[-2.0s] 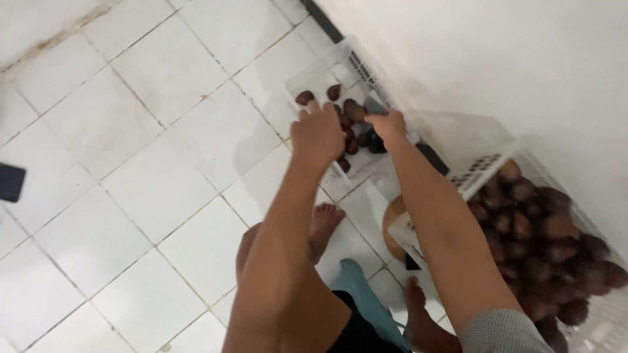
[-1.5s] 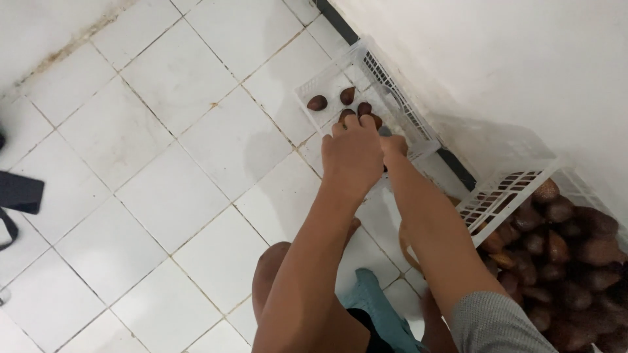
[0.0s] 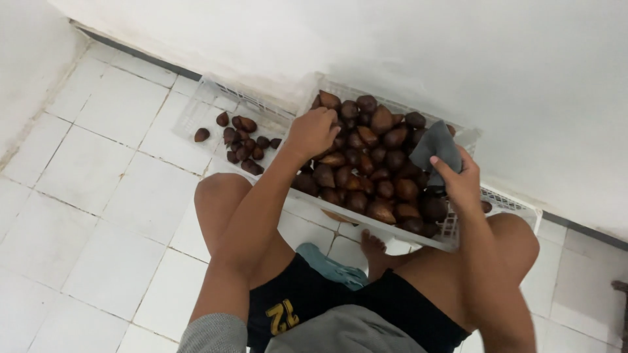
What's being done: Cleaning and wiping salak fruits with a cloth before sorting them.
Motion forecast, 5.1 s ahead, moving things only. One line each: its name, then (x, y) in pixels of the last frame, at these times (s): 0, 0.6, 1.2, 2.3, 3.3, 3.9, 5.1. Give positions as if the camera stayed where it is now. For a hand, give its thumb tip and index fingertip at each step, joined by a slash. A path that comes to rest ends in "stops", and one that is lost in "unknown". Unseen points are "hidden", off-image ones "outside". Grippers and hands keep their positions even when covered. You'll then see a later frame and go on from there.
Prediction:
grey cloth: (437, 150) (441, 151) (438, 143) (447, 156) (420, 155) (410, 156) (403, 159)
brown salak fruit: (394, 137) (394, 137) (394, 137) (393, 135) (387, 146) (393, 165) (384, 160)
left hand: (335, 127)/(329, 125) (373, 147)/(383, 127) (392, 159)/(393, 133) (391, 151)/(391, 126) (393, 157)/(383, 143) (390, 176)/(398, 151) (389, 161)/(388, 143)
right hand: (428, 158)/(440, 149) (434, 161)/(448, 140) (429, 153)/(444, 131) (441, 169)/(460, 148) (412, 176)/(440, 149) (417, 156)/(416, 147) (408, 167)/(410, 145)

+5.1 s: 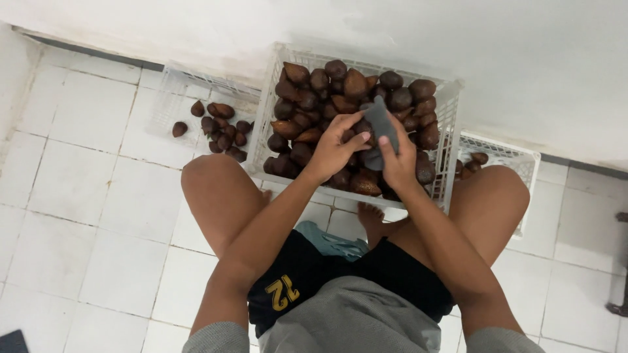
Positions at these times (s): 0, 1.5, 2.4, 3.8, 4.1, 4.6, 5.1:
grey cloth: (380, 129) (388, 129) (389, 133) (393, 126) (382, 135) (385, 131) (389, 131)
left hand: (366, 134)/(363, 114) (369, 137)/(373, 118) (366, 128)/(362, 112) (371, 133)/(360, 119) (375, 142)/(364, 124) (372, 146)/(367, 125) (363, 128)/(354, 121)
right hand: (385, 137)/(385, 114) (400, 129)/(394, 115) (401, 128)/(398, 116) (410, 129)/(410, 111) (387, 143)/(392, 116) (396, 131)/(393, 117) (393, 139)/(403, 113)

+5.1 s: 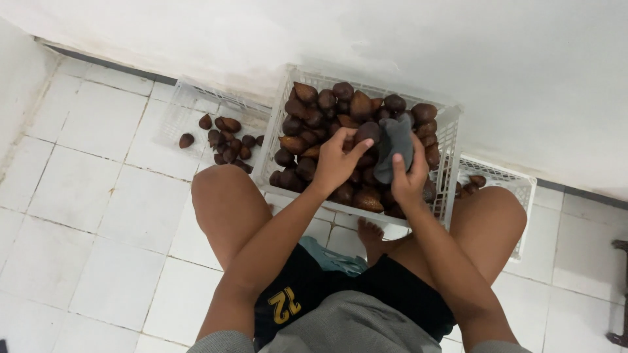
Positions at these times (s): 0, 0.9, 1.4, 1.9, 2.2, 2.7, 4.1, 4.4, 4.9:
grey cloth: (394, 146) (387, 153) (382, 149) (388, 154) (390, 152) (386, 153) (385, 151) (379, 159) (380, 158)
brown salak fruit: (367, 135) (377, 150) (365, 155) (378, 157) (380, 155) (370, 153) (371, 151) (357, 162) (365, 163)
left hand: (370, 142)/(361, 136) (371, 161)/(379, 139) (371, 145)/(368, 148) (373, 162)/(385, 158) (378, 161)/(387, 145) (378, 161)/(373, 144) (373, 154)/(365, 147) (368, 159)/(367, 156) (374, 169)/(365, 156)
right hand: (398, 154)/(408, 130) (402, 143)/(394, 133) (385, 158)/(389, 132) (398, 150)/(394, 135) (404, 147)/(400, 133) (392, 158)/(393, 135) (400, 148)/(398, 133) (377, 168)/(382, 139) (385, 158)/(379, 140)

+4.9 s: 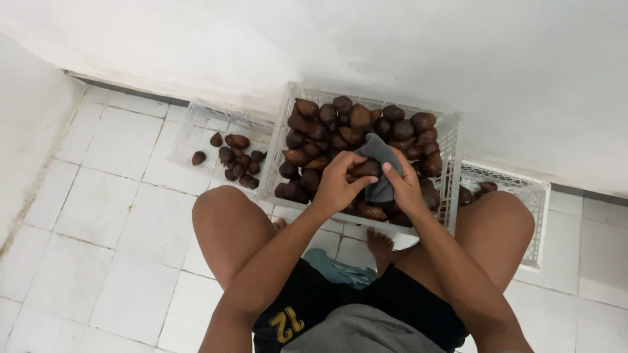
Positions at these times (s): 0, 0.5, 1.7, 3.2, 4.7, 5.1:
grey cloth: (382, 165) (380, 167) (366, 170) (378, 162) (384, 161) (386, 162)
brown salak fruit: (366, 171) (363, 170) (347, 173) (357, 169) (372, 163) (371, 168)
left hand: (375, 177)/(366, 164) (373, 180)/(364, 165) (356, 176)/(354, 167) (369, 169)/(371, 162) (379, 172)/(376, 154) (380, 178)/(373, 156)
right hand: (387, 165)/(380, 147) (380, 169)/(379, 149) (364, 176)/(368, 150) (373, 172)/(377, 147) (388, 163)/(386, 149) (390, 163)/(388, 149)

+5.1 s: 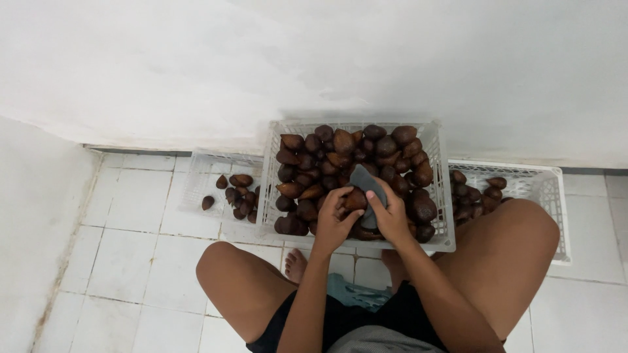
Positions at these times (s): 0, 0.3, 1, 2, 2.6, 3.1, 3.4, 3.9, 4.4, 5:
grey cloth: (368, 192) (356, 195) (364, 196) (366, 192) (368, 192) (352, 199) (364, 191) (362, 192) (359, 191) (375, 181)
brown salak fruit: (354, 200) (341, 204) (351, 200) (351, 200) (342, 197) (346, 196) (348, 196) (343, 192) (346, 195) (352, 192)
left hand: (364, 209)/(354, 188) (354, 205)/(348, 187) (363, 207)/(350, 186) (361, 207)/(352, 189) (352, 204)/(337, 187) (350, 207)/(351, 195) (352, 202)/(348, 185) stops
right hand: (371, 193)/(368, 178) (354, 205)/(350, 182) (362, 198)/(360, 182) (367, 197)/(365, 182) (372, 190)/(369, 178) (349, 211)/(346, 189) (364, 193)/(363, 178) (360, 196)/(361, 179) (358, 197)/(361, 176) (385, 188)/(372, 169)

